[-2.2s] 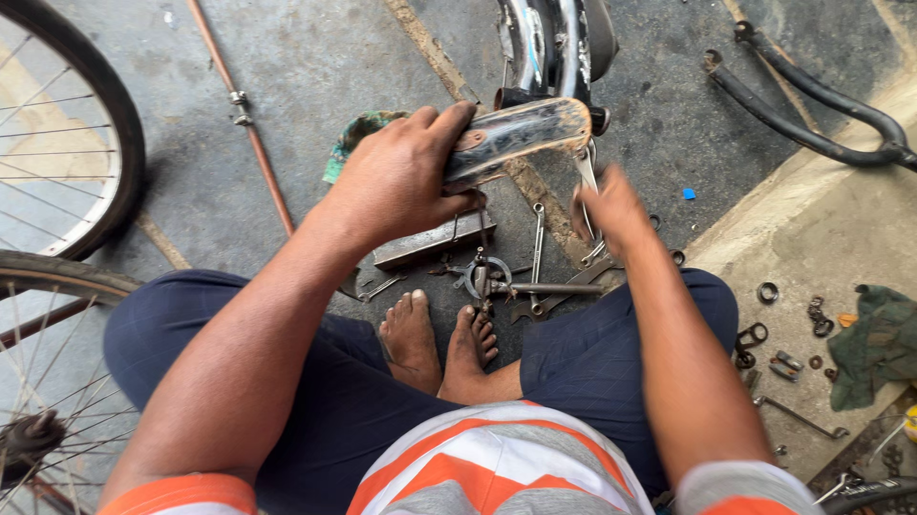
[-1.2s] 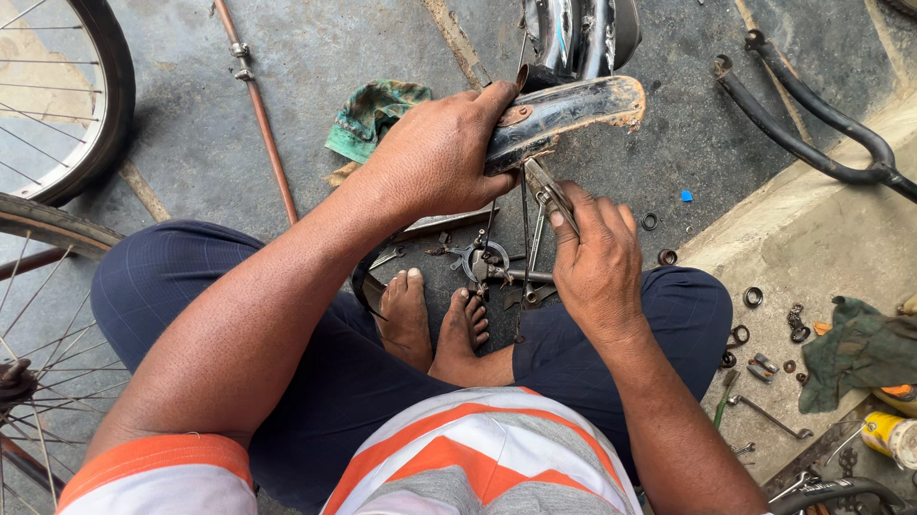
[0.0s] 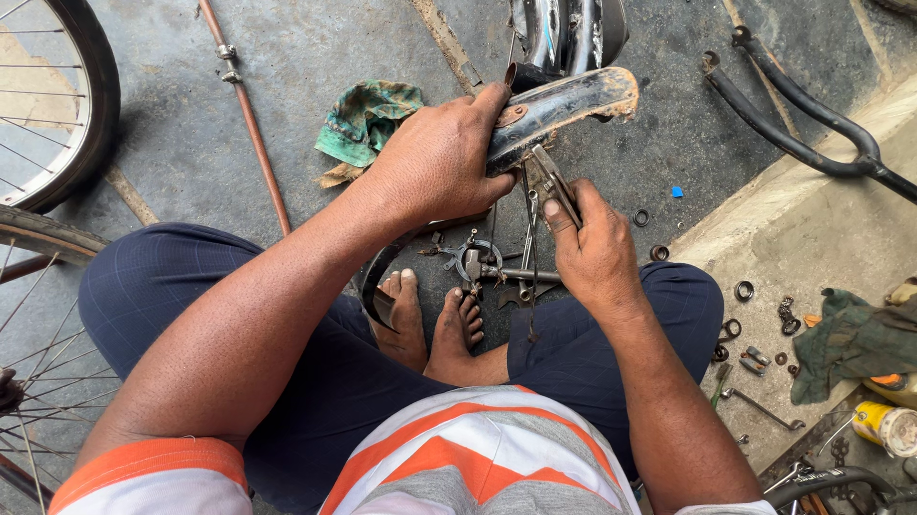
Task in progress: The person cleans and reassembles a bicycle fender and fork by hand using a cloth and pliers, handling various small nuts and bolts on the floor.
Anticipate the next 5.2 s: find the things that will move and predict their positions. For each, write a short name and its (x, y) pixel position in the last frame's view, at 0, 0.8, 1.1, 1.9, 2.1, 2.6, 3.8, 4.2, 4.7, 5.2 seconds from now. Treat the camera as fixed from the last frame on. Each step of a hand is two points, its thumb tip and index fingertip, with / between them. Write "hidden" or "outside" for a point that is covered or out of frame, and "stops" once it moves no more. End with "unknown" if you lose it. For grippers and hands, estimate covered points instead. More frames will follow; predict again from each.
rusty black bicycle fender: (512, 130) (511, 129) (521, 128) (522, 127) (516, 132) (516, 127) (522, 125) (524, 129) stops
steel pliers: (555, 183) (559, 189) (575, 226) (595, 179) (590, 189) (579, 180) (588, 180) (589, 179) (588, 187) (596, 176)
left hand: (503, 177)/(497, 95) (495, 174)/(500, 96) (498, 170)/(507, 74) (492, 178)/(503, 83) (491, 179)/(502, 89) (496, 173)/(515, 90) (507, 171)/(522, 85) (500, 170)/(506, 66) (509, 185)/(535, 75) (498, 181)/(532, 70)
right hand: (547, 200)/(559, 207) (563, 208)/(572, 202) (614, 232)/(613, 218) (637, 217)/(638, 208) (614, 218)/(626, 206) (580, 207)/(590, 177) (580, 209)/(580, 197) (597, 210)/(608, 169) (581, 204)/(596, 202) (587, 192)/(601, 167)

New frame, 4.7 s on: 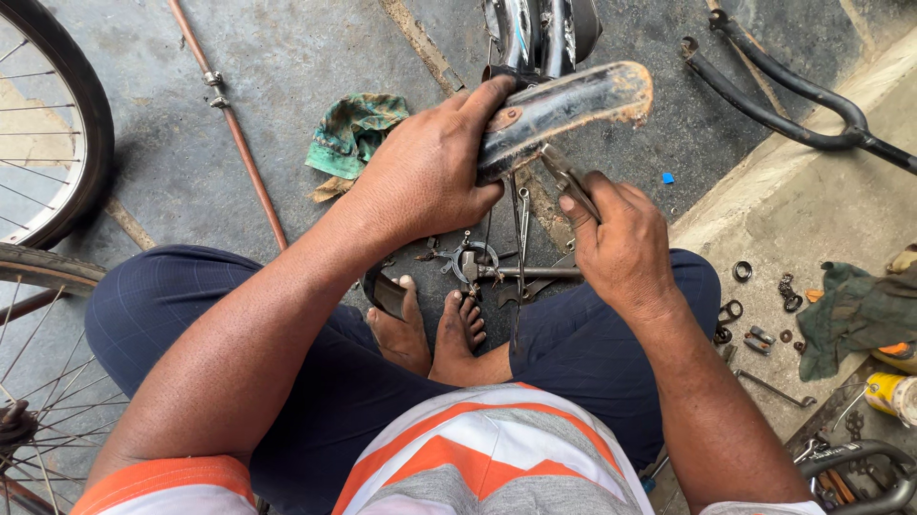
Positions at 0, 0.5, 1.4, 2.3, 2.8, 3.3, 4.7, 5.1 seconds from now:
rusty black bicycle fender: (503, 136) (499, 132) (490, 96) (487, 97) (491, 109) (491, 119) (511, 87) (514, 95)
steel pliers: (569, 180) (575, 169) (568, 85) (568, 95) (552, 108) (537, 127) (569, 156) (572, 146)
left hand: (488, 184)/(503, 75) (479, 181)/(500, 69) (483, 131)/(496, 50) (470, 139)/(476, 71) (478, 150)/(487, 84) (484, 150)/(490, 89) (493, 153)/(472, 35) (498, 154)/(474, 46)
right hand: (563, 197)/(579, 194) (567, 185)/(580, 160) (578, 117)/(580, 107) (570, 114)/(578, 101) (560, 139)/(561, 132) (545, 149)/(553, 128) (561, 191)/(568, 182) (574, 179)/(593, 153)

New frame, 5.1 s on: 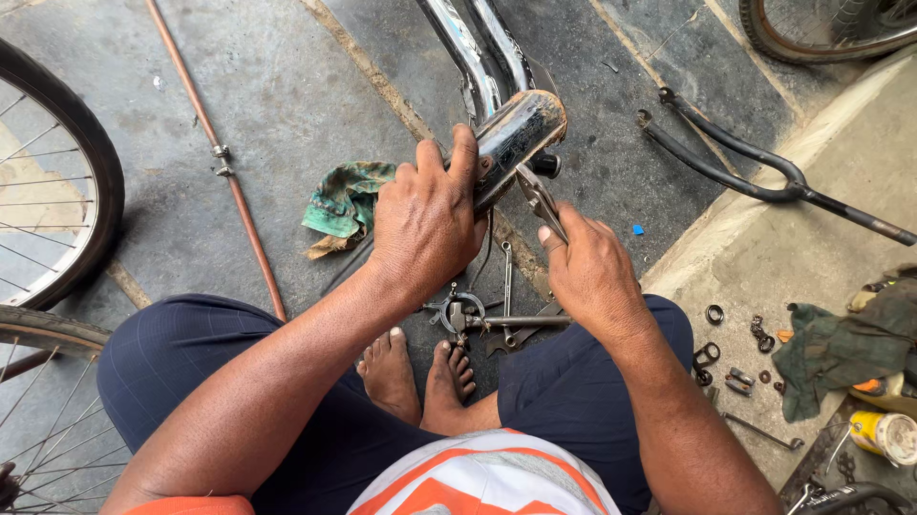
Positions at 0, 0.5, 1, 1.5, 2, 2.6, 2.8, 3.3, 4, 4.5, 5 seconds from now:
rusty black bicycle fender: (491, 163) (497, 174) (489, 170) (493, 175) (493, 172) (502, 184) (505, 187) (508, 184) (508, 208) (495, 187) (494, 188)
steel pliers: (542, 203) (549, 206) (554, 196) (554, 201) (578, 189) (581, 195) (583, 203) (552, 229) (554, 227) (552, 212) (552, 217)
left hand: (479, 211)/(457, 125) (487, 228)/(468, 133) (480, 221)/(462, 124) (482, 236)/(463, 130) (478, 222)/(467, 122) (489, 240)/(477, 141) (500, 265)/(487, 130) (517, 233)/(496, 110) (494, 254)/(531, 138) (484, 232)/(481, 107) (482, 236)/(479, 117)
right hand: (544, 231)/(559, 209) (541, 217)/(556, 221) (545, 220)/(551, 204) (547, 218)/(561, 222) (568, 215)/(571, 212) (564, 209)/(572, 214) (565, 210)/(573, 230) (534, 234)/(550, 238) (545, 214)/(537, 211) (532, 223)/(549, 218) (533, 225)/(549, 218)

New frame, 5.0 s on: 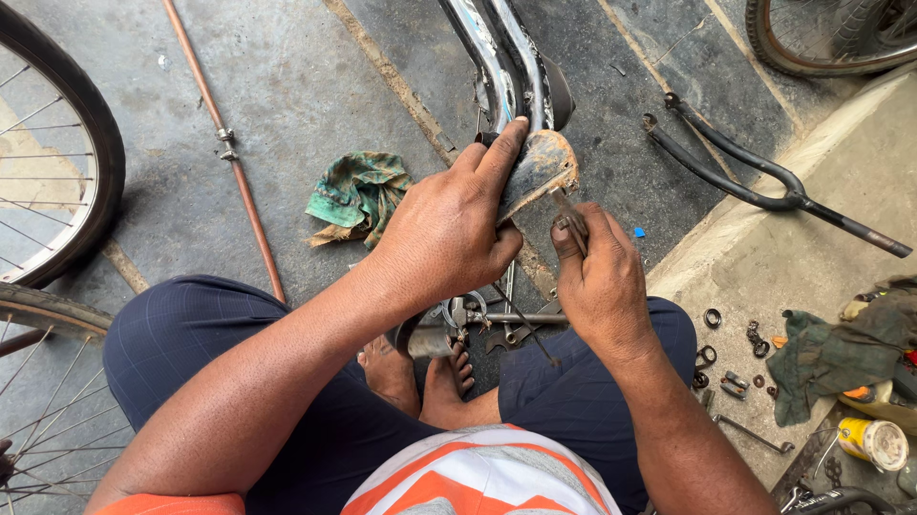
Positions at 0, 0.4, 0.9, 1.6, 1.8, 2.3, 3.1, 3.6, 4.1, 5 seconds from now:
rusty black bicycle fender: (519, 186) (525, 199) (517, 183) (524, 191) (529, 196) (507, 198) (510, 215) (498, 203) (522, 206) (535, 223)
steel pliers: (570, 219) (577, 225) (574, 214) (585, 218) (590, 221) (588, 221) (617, 222) (609, 232) (573, 301) (600, 340)
left hand: (503, 234)/(509, 113) (514, 248)/(540, 125) (505, 229)/(519, 112) (509, 241)/(528, 120) (518, 247)/(549, 124) (495, 245)/(549, 127) (497, 261)/(567, 162) (483, 250)/(532, 158) (526, 270)/(562, 161) (503, 269)/(563, 185)
right hand: (553, 225)/(567, 219) (560, 222)/(565, 240) (555, 221)/(563, 208) (562, 216)/(576, 243) (564, 209)/(572, 231) (578, 227)/(587, 217) (615, 197)/(672, 215) (598, 246)/(626, 244) (621, 317)/(602, 300) (641, 314)/(605, 304)

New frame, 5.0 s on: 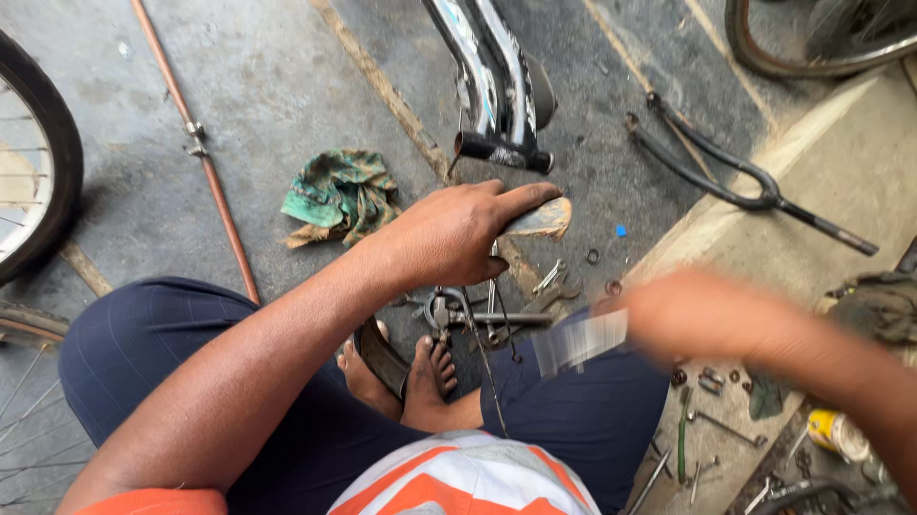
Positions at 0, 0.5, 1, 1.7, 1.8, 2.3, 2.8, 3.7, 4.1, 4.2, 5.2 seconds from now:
rusty black bicycle fender: (524, 222) (520, 214) (526, 219) (524, 220) (531, 221) (544, 224) (526, 214) (542, 210) (546, 209) (545, 211) (523, 209)
steel pliers: (587, 338) (615, 260) (590, 231) (594, 236) (595, 237) (598, 236) (612, 250) (599, 234) (600, 236) (597, 238) (573, 235)
left hand: (492, 267)/(554, 184) (540, 288)/(540, 178) (550, 253)/(524, 196) (545, 249)/(521, 193) (546, 250)/(518, 206) (563, 259)/(524, 214) (552, 268)/(525, 187) (560, 250)/(516, 205) (561, 248)/(519, 208) (558, 251)/(519, 208) (539, 274)/(521, 181)
right hand: (627, 311)/(592, 302) (636, 289)/(631, 285) (644, 234)/(601, 203) (634, 240)/(636, 216) (624, 242)/(639, 218) (604, 201)/(669, 218) (617, 276)/(610, 249) (629, 262)/(614, 244) (612, 269)/(629, 262) (612, 268)/(628, 261) (593, 244)/(558, 189)

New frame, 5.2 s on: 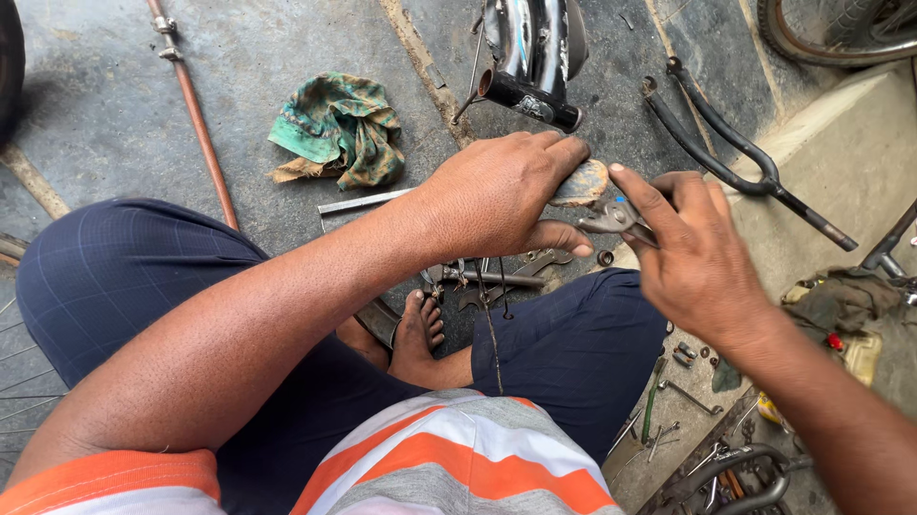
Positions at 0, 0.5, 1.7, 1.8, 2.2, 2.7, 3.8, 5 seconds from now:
rusty black bicycle fender: (573, 186) (577, 186) (586, 188) (584, 188) (603, 162) (557, 191) (563, 270) (548, 264)
steel pliers: (619, 222) (604, 213) (630, 251) (635, 251) (648, 223) (628, 234) (603, 250) (607, 229)
left hand: (581, 261)/(574, 154) (591, 246)/(564, 168) (581, 256)/(552, 157) (584, 261)/(553, 160) (609, 252)/(563, 129) (583, 228)/(572, 140) (600, 179)/(595, 211) (588, 164)/(589, 195)
right hand: (636, 234)/(615, 168) (619, 212)/(628, 191) (670, 298)/(652, 269) (674, 297)/(660, 272) (683, 266)/(668, 225) (679, 285)/(690, 245) (623, 270)/(644, 255) (629, 254)/(644, 224)

